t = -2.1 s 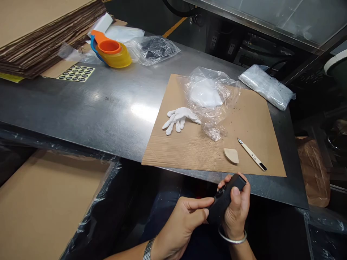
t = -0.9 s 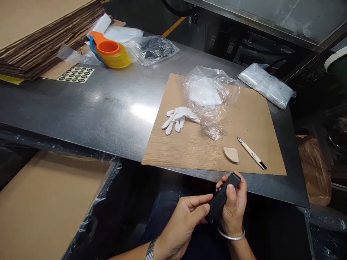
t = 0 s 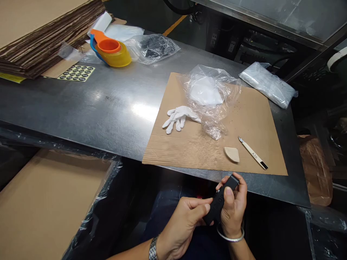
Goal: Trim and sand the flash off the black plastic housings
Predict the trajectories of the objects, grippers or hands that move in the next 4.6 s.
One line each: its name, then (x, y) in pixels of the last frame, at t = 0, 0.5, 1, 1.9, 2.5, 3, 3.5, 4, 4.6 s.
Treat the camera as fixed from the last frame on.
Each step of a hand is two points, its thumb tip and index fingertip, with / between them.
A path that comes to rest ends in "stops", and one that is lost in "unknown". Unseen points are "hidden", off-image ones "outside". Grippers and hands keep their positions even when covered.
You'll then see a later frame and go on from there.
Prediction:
left hand: (216, 205)/(223, 203) (215, 205)/(223, 200) (217, 208)/(223, 213) (214, 212)/(219, 204) (212, 212)/(214, 193) (213, 211)/(214, 196) (211, 207)/(214, 198) (213, 207)/(221, 200) (212, 208)/(221, 201)
right hand: (227, 187)/(233, 175) (229, 184)/(230, 174) (227, 186)/(230, 175) (230, 180)/(224, 174) (231, 182)/(228, 167) (229, 185)/(229, 169) (227, 188)/(230, 173) (225, 185)/(229, 173) (227, 182)/(228, 172)

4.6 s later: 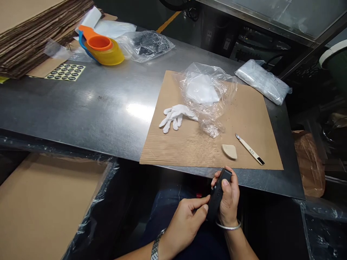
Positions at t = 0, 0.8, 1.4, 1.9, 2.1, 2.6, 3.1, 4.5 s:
black plastic housing: (219, 194) (219, 193) (220, 195) (218, 196) (217, 196) (219, 195) (224, 186) (222, 182)
left hand: (211, 204)/(220, 197) (213, 207)/(219, 197) (214, 206)/(218, 200) (211, 204)/(215, 207) (208, 204)/(217, 211) (209, 206)/(218, 205) (208, 199)/(212, 184) (203, 208)/(210, 189)
right hand: (225, 179)/(226, 169) (226, 174)/(220, 173) (227, 180)/(228, 170) (223, 181)/(226, 170) (222, 180)/(225, 170) (224, 176)/(221, 172) (240, 181)/(234, 177) (226, 165)/(227, 154)

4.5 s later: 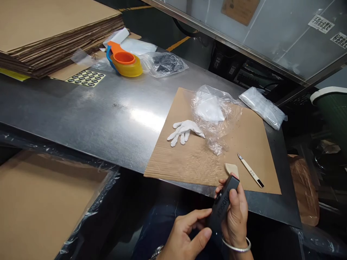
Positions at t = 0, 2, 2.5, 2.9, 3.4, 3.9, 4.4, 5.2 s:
black plastic housing: (223, 203) (206, 166) (205, 164) (205, 164) (205, 164) (205, 164) (205, 164) (198, 193)
small clear plastic bag: hidden hidden hidden (220, 120) (219, 166) (211, 167) (185, 153) (192, 177)
right hand: (233, 188)/(232, 176) (206, 148)/(210, 143) (208, 125)/(208, 123) (218, 119)/(216, 120) (219, 165)/(218, 167) (216, 167)/(221, 173) (214, 168)/(212, 167) (211, 205)/(205, 206)

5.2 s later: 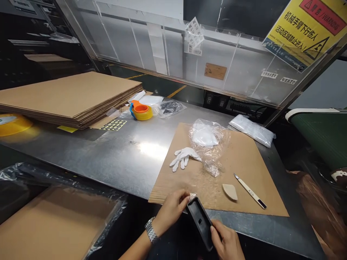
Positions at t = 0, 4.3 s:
black plastic housing: (201, 222) (222, 183)
left hand: (190, 195)/(191, 202) (222, 175)/(218, 162)
right hand: (210, 228)/(205, 233) (239, 186)/(240, 165)

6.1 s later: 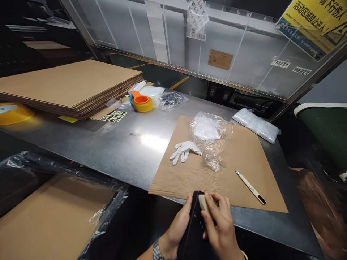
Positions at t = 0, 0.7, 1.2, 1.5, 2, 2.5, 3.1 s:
black plastic housing: (194, 225) (191, 234) (191, 216) (189, 215) (191, 208) (193, 219) (193, 216)
beige sanding block: (203, 203) (209, 207) (190, 247) (187, 252) (224, 191) (227, 181) (227, 181)
left hand: (193, 192)/(210, 202) (199, 202)/(208, 197) (196, 198)/(199, 189) (190, 189)/(197, 188) (195, 194)/(193, 184) (196, 200)/(197, 200) (186, 193)/(200, 201)
right hand: (208, 217)/(206, 197) (216, 217)/(212, 198) (191, 259)/(182, 236) outside/(183, 241) (223, 195)/(225, 182) (215, 204)/(210, 192) (244, 185)/(245, 181)

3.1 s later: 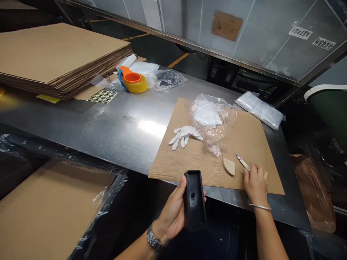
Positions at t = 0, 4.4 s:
black plastic housing: (195, 199) (171, 189)
cream utility knife: (248, 169) (200, 230)
left hand: (188, 178)/(202, 185) (154, 177)/(174, 172)
right hand: (246, 170)/(247, 166) (203, 229)/(197, 216)

